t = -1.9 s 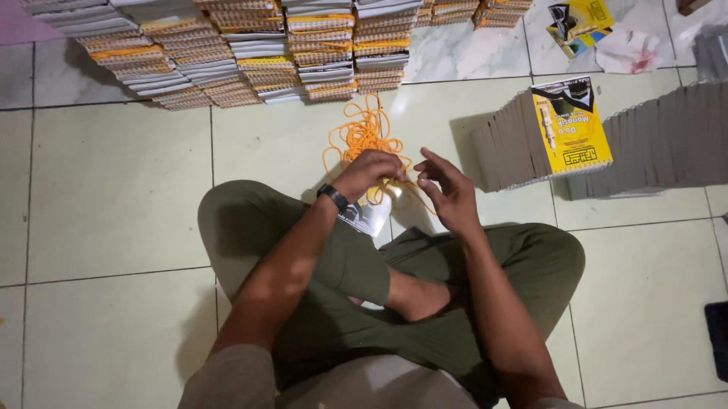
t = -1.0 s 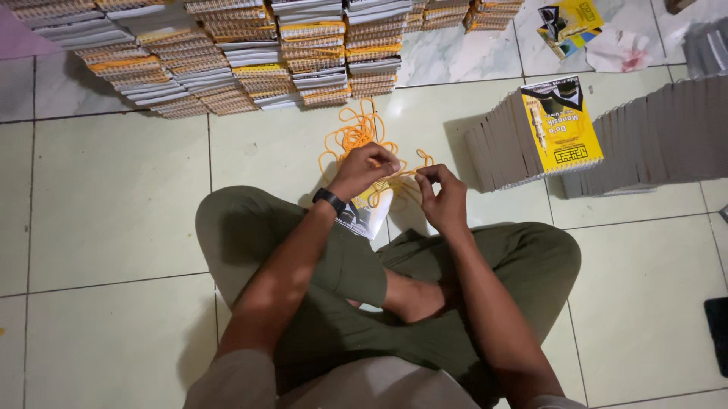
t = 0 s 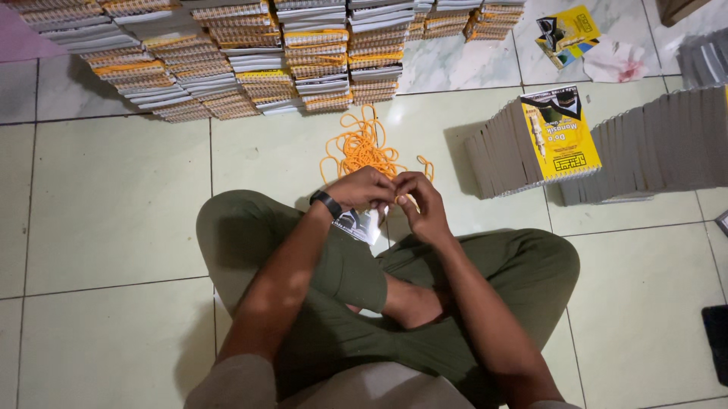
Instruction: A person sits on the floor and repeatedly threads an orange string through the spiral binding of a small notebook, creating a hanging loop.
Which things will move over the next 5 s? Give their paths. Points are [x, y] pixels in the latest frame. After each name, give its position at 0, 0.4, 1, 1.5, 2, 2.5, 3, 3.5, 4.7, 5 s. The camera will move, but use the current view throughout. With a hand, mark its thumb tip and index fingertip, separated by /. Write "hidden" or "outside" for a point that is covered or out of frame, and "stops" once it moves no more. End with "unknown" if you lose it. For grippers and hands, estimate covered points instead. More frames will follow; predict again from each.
orange string: [395, 193] [396, 192] [397, 186] [407, 180] [407, 185] [404, 181] [403, 177] [410, 180] stops
left hand: [396, 198]/[400, 199] [399, 192]/[400, 193] [398, 187]/[394, 185] [400, 176]/[409, 172] [399, 181]/[407, 180] [399, 179]/[408, 175] [399, 174]/[405, 168] [406, 177]/[404, 177] [406, 181]/[412, 172] [410, 184]/[402, 184]
right hand: [398, 195]/[399, 196] [400, 189]/[401, 188] [400, 187]/[400, 185] [411, 179]/[412, 174] [409, 182]/[410, 176] [409, 181]/[408, 177] [411, 178]/[407, 176] [414, 179]/[409, 178] stops

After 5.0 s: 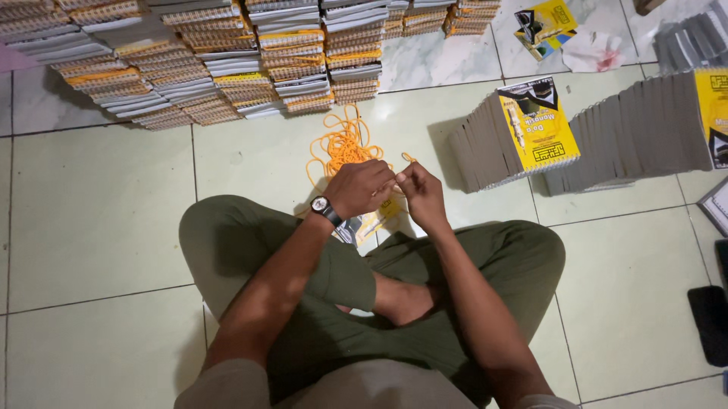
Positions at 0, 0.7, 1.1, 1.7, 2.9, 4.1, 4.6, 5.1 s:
yellow spiral notebook: [371, 219] [366, 220] [363, 228] [364, 231] [298, 208] [415, 333] [438, 388] [430, 328]
orange string: [396, 182] [388, 178] [434, 202] [499, 229] [425, 180] [399, 208] [423, 261] [411, 226]
left hand: [394, 184]/[386, 184] [376, 196]/[372, 165] [368, 201]/[369, 160] [373, 195]/[364, 173] [289, 145]/[290, 127] [365, 205]/[368, 189] [421, 280]/[421, 270] [412, 236]/[413, 233]
right hand: [397, 175]/[395, 181] [399, 161]/[394, 170] [531, 192]/[510, 195] [623, 248]/[652, 231] [506, 239]/[497, 206] [451, 232]/[440, 238] [403, 226]/[395, 212] [429, 230]/[428, 226]

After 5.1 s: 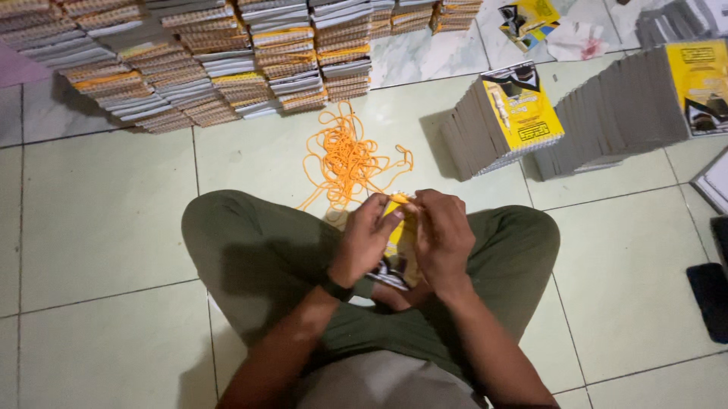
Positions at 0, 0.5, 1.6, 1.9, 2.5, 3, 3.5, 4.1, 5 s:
yellow spiral notebook: [397, 242] [393, 230] [393, 236] [390, 237] [393, 233] [392, 231] [394, 220] [399, 203] [386, 182]
orange string: [399, 200] [384, 197] [390, 197] [389, 198] [396, 201] [390, 196] [391, 185] [402, 168] [357, 209]
left hand: [402, 211]/[402, 209] [386, 203]/[386, 190] [384, 199]/[382, 195] [385, 202]/[388, 197] [393, 200]/[398, 194] [383, 197]/[388, 194] [374, 188]/[369, 180] [391, 189]/[392, 187] [369, 176]/[375, 162]
right hand: [416, 202]/[414, 197] [395, 199]/[393, 198] [398, 208]/[413, 179] [394, 227]/[398, 187] [400, 216]/[404, 200] [394, 208]/[392, 209] [407, 194]/[421, 172] [419, 187]/[432, 167] [411, 130]/[413, 122]

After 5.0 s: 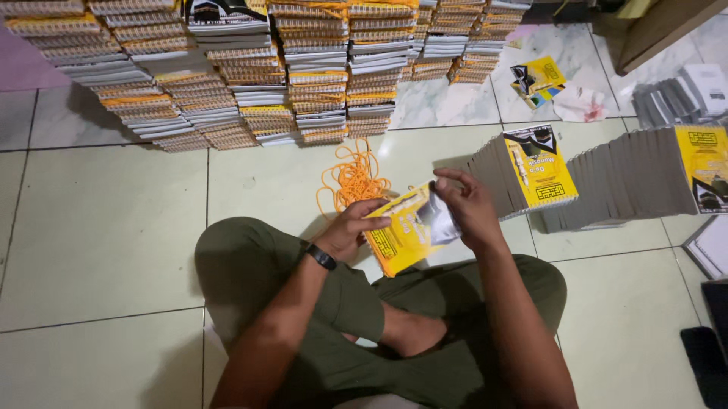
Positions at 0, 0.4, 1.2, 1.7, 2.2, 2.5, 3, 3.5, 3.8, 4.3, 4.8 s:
yellow spiral notebook: [409, 228] [407, 179] outside outside outside outside hidden hidden hidden hidden hidden
yellow spiral notebook: [540, 166] [540, 166] [540, 166] [540, 166] [540, 166] [540, 166] [540, 166] [550, 177] [448, 210] [344, 176] [394, 220]
orange string: [377, 252] [394, 214] outside outside outside outside hidden hidden hidden hidden hidden
orange string: hidden hidden hidden hidden hidden hidden hidden hidden hidden [383, 232] [414, 227]
left hand: [394, 223]/[399, 208] [353, 185]/[370, 175] [363, 183]/[363, 170] [372, 186]/[366, 170] [382, 192]/[381, 178] [390, 194]/[391, 182] [374, 202]/[374, 194] [381, 204]/[378, 181] [427, 205]/[448, 193] [344, 176]/[338, 165] [390, 222]/[396, 207]
right hand: [439, 182]/[439, 172] [432, 188]/[437, 178] outside [383, 15]/outside [374, 30]/outside [380, 38]/outside [476, 183]/[504, 151] [532, 215]/[538, 203] [478, 204]/[477, 195] [387, 260]/[389, 249] [396, 237]/[392, 223]

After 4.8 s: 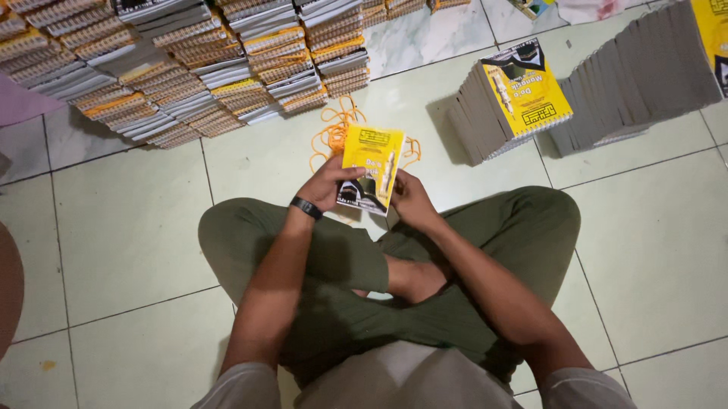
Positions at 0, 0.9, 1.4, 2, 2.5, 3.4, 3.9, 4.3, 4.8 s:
yellow spiral notebook: [370, 169] [370, 185] [365, 169] [360, 171] [360, 171] [360, 173] [364, 177] [362, 181] [366, 186]
orange string: [397, 173] [425, 156] [423, 134] [398, 128] [395, 115] [393, 138] [382, 143] [365, 142] [370, 143]
left hand: [367, 172]/[372, 156] [366, 189]/[373, 174] [366, 170]/[362, 145] [361, 159]/[360, 142] [358, 160]/[359, 143] [357, 161]/[358, 143] [362, 163]/[364, 146] [365, 166]/[368, 151] [344, 138]/[358, 134]
right hand: [380, 187]/[373, 173] [444, 115]/[439, 109] [431, 117]/[429, 115] [418, 126]/[429, 128] [413, 121]/[429, 124] [399, 141]/[412, 133] [389, 140]/[388, 127] [360, 161]/[373, 118] [378, 157]/[380, 137]

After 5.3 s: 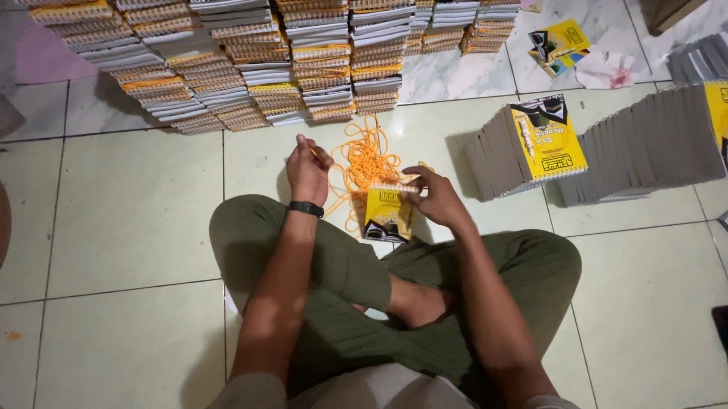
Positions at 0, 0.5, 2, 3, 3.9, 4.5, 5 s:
orange string: [353, 187] [424, 162] [405, 194] [396, 191] [388, 193] [393, 187] [398, 200]
left hand: [299, 136]/[313, 145] [344, 148]/[347, 138] [353, 152]/[358, 149] [398, 182]/[401, 180] [391, 174]/[392, 171] [391, 175]/[390, 175] [394, 196]/[401, 197]
right hand: [410, 197]/[406, 173] [460, 150]/[463, 149] [427, 237]/[440, 224] [396, 191]/[397, 192] [394, 210]/[398, 210] [403, 195]/[399, 183] [402, 197]/[399, 183]

